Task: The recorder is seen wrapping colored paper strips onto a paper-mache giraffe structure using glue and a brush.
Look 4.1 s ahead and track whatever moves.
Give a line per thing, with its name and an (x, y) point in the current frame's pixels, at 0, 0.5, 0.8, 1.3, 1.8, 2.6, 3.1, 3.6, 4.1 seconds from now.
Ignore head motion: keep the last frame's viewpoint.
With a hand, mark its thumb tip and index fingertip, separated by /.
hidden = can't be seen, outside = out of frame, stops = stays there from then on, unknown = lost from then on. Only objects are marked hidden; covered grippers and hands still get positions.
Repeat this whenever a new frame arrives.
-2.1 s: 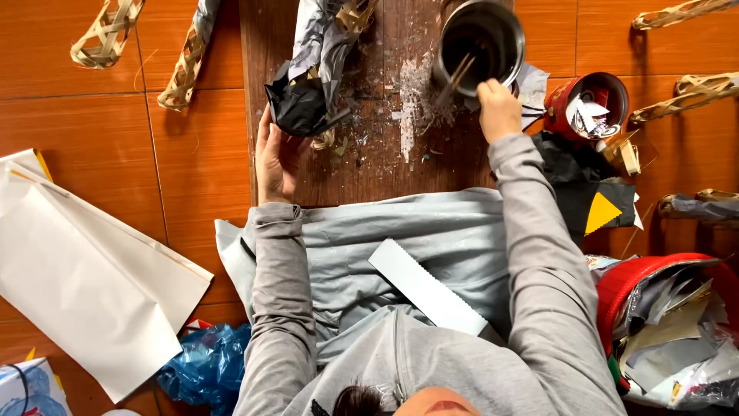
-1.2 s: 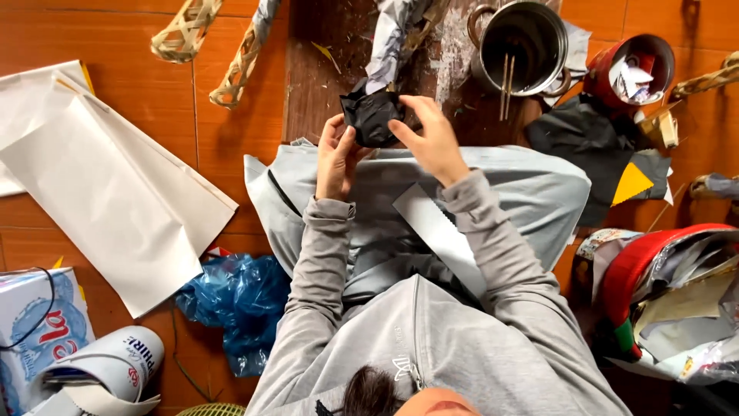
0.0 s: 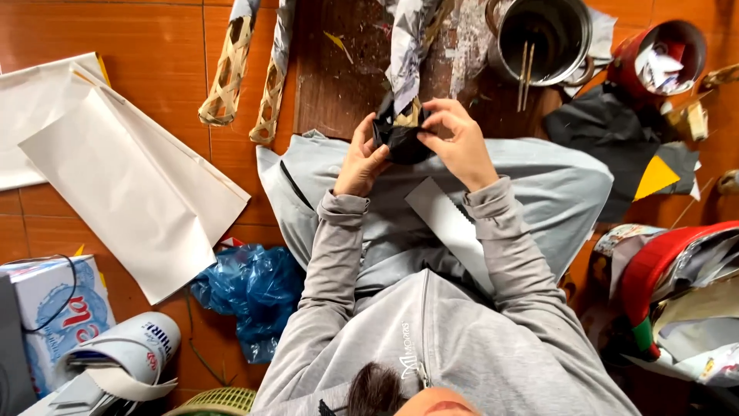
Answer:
paper-mache giraffe on bamboo frame: (408, 40) (412, 54) (410, 62) (411, 50) (415, 36) outside (405, 50) (405, 55) (404, 66)
black paper piece: (401, 136) (399, 125) (404, 130) (414, 147) (415, 150) (411, 148) (412, 148) (403, 146) (400, 144)
left hand: (385, 147)/(374, 115) (396, 139)/(404, 129) (406, 120)/(404, 107) (410, 127)/(416, 103) (410, 130)/(416, 108) (406, 128)/(413, 108) (408, 125)/(415, 108) (409, 125)/(417, 113) (410, 125)/(418, 104)
right hand: (421, 137)/(426, 128) (422, 102)/(422, 96) (413, 100)/(424, 96) (425, 233)/(405, 212) (527, 372)/(486, 373) (413, 359)/(355, 335) (440, 173)/(436, 182) (416, 129)/(422, 127) (436, 160)/(439, 151)

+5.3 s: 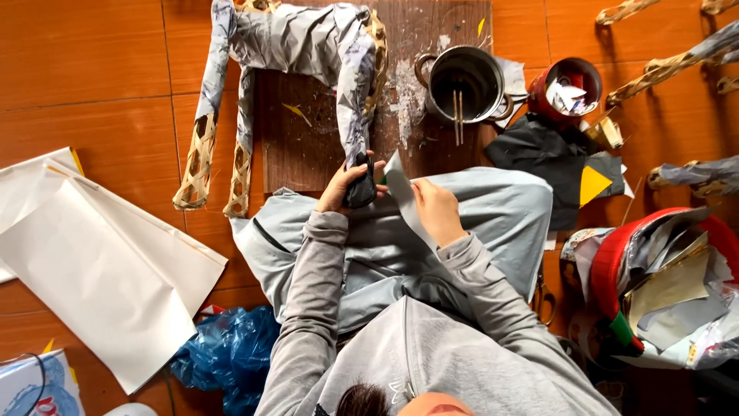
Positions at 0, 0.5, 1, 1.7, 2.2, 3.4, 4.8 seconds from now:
paper-mache giraffe on bamboo frame: (306, 44) (311, 49) (354, 86) (355, 108) (357, 100) (314, 41) (340, 101)
green paper strip with white back: (406, 202) (434, 217) (420, 201) (416, 201) (448, 179) (525, 176) (408, 172)
left hand: (361, 166)/(371, 152) (362, 160)/(370, 147) (364, 164)/(371, 150) (365, 166)/(372, 151) (365, 166)/(371, 152) (359, 155)/(372, 147) (331, 173)/(335, 167)
right hand: (413, 186)/(415, 185) (524, 404)/(461, 393) (413, 188)/(423, 175) (418, 191)/(424, 191) (445, 132)/(445, 130) (446, 99)/(435, 88) (375, 203)/(369, 220)

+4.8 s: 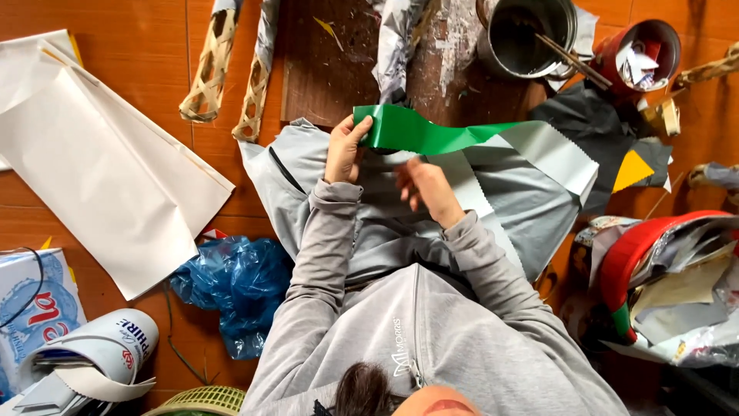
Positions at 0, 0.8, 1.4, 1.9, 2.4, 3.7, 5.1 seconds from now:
paper-mache giraffe on bamboo frame: (396, 35) (399, 59) (397, 57) (394, 53) (394, 57) (403, 43) (396, 40)
black paper piece: hidden (393, 152) (394, 154) (394, 158) hidden (392, 167) (380, 167)
green paper strip with white back: (462, 136) (449, 126) (459, 125) (469, 121) (429, 111) (394, 137) (427, 115)
left hand: (368, 119)/(373, 113) (374, 122)/(375, 122) (394, 125)/(400, 114) (403, 137)/(402, 122) (370, 120)/(386, 119) (366, 146)/(361, 135) (382, 121)/(353, 95)
right hand: (411, 162)/(400, 178) (428, 121)/(423, 119) (426, 127)/(448, 100) (504, 148)/(484, 161) (391, 107)/(424, 82) (404, 104)/(382, 103) (412, 121)/(403, 129)

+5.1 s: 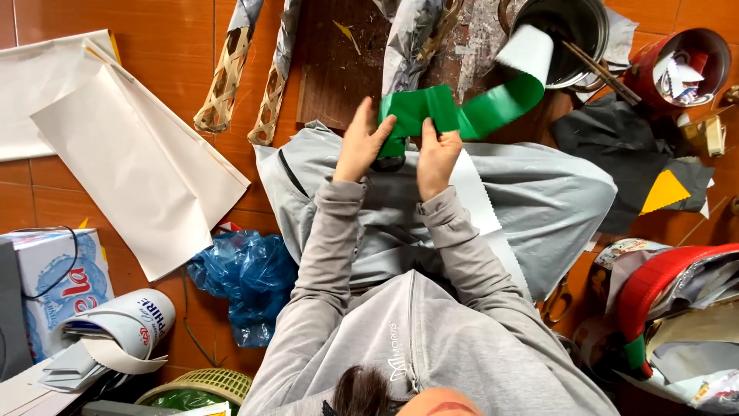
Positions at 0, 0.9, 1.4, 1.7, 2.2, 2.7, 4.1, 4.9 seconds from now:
paper-mache giraffe on bamboo frame: (410, 35) (413, 52) (405, 88) (395, 105) (406, 75) (412, 40) (413, 46) (402, 7)
black paper piece: (388, 163) (402, 171) (399, 178) (392, 177) (396, 172) (390, 174) stops
green paper strip with white back: (439, 112) (449, 122) (407, 134) (394, 143) (400, 137) (372, 119) (400, 133) (421, 88)
left hand: (392, 117)/(364, 90) (413, 144)/(406, 120) (406, 270)/(416, 253) (376, 283)/(381, 271) (360, 183)/(367, 174) (330, 97)/(325, 92) (410, 130)/(383, 91) (404, 90)/(366, 52)
right hand: (424, 118)/(414, 126) (391, 112)/(395, 100) (398, 118)/(393, 111) (394, 115)/(386, 109) (400, 111)/(394, 108) (387, 119)/(402, 93) (401, 84)/(390, 86) (432, 86)/(422, 85)

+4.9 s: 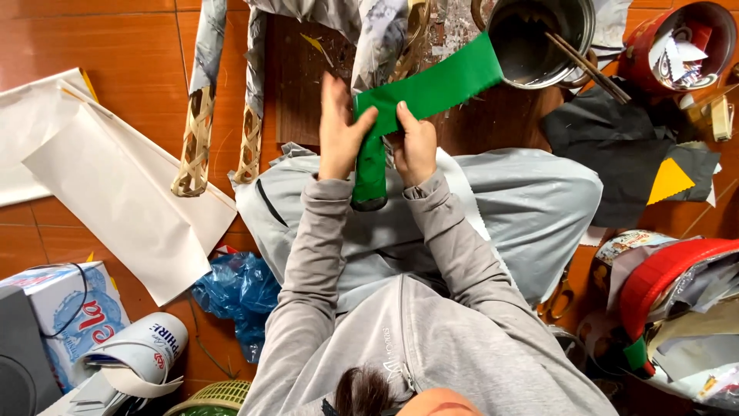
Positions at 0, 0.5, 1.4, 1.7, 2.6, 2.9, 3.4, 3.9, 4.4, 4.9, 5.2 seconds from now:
paper-mache giraffe on bamboo frame: (364, 21) (358, 14) outside outside outside outside outside outside outside outside outside
black paper piece: (368, 205) (366, 204) (378, 214) (381, 220) (381, 220) (381, 220) (381, 220) (381, 220) (381, 220) (391, 206) (389, 205)
green paper strip with white back: (393, 106) (385, 108) (380, 149) (382, 143) (385, 139) (390, 148) (396, 149) (388, 149) (386, 128) (393, 105) (390, 101)
wooden glue brush: (587, 68) (587, 68) (587, 68) (578, 35) (502, 85) (474, 116) (387, 110) (559, 49) (588, 70) stops
left hand: (374, 111)/(330, 74) (391, 126)/(355, 78) (344, 65)/(293, 30) (360, 68)/(334, 26) (351, 59)/(364, 44) (355, 72)/(361, 41) (371, 100)/(366, 45) (364, 94)/(356, 36) (311, 70)/(345, 25) (408, 121)/(382, 81) (404, 121)/(381, 80)
right hand: (404, 103)/(394, 102) (452, 92)/(452, 92) (394, 66)/(396, 60) (566, 59)/(568, 51) (503, 123)/(493, 119) (482, 128)/(475, 115) (429, 147)/(417, 128) (577, 96)/(579, 81) (386, 68)/(414, 65) (405, 34)/(417, 44) (407, 36)/(422, 44)

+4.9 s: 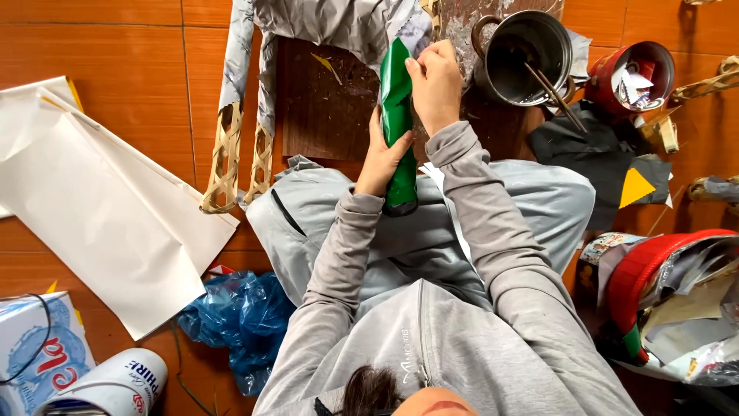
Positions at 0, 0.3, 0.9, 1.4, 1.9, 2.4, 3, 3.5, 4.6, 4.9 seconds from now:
paper-mache giraffe on bamboo frame: (335, 23) (332, 15) (330, 11) (331, 20) outside stops
black paper piece: (401, 209) (398, 209) (396, 209) (384, 205) (411, 120) stops
green paper strip with white back: (397, 121) (393, 119) (391, 116) (380, 121) (397, 46) stops
metal glue pot: (525, 58) (525, 58) (525, 58) (525, 58) (525, 58) (510, 56) (523, 36) stops
small white paper scrap: hidden hidden hidden hidden hidden hidden hidden (621, 83) (434, 183) (410, 192)
left hand: (411, 135)/(384, 103) (407, 135)/(384, 101) (405, 136)/(388, 106) (353, 201)/(347, 185) (393, 269)/(396, 254) (397, 262)/(400, 251) (398, 261)/(401, 252) (401, 259)/(404, 252) (434, 210)/(418, 150) (408, 196)/(412, 176)
right hand: (408, 61)/(418, 69) (408, 64)/(421, 71) (411, 14)/outside (396, 168)/(411, 145) (456, 86)/(442, 87) (479, 89)/(474, 77) (504, 76)/(504, 87) (575, 99)/(579, 83) (458, 215)/(460, 201) (425, 193)/(429, 174)

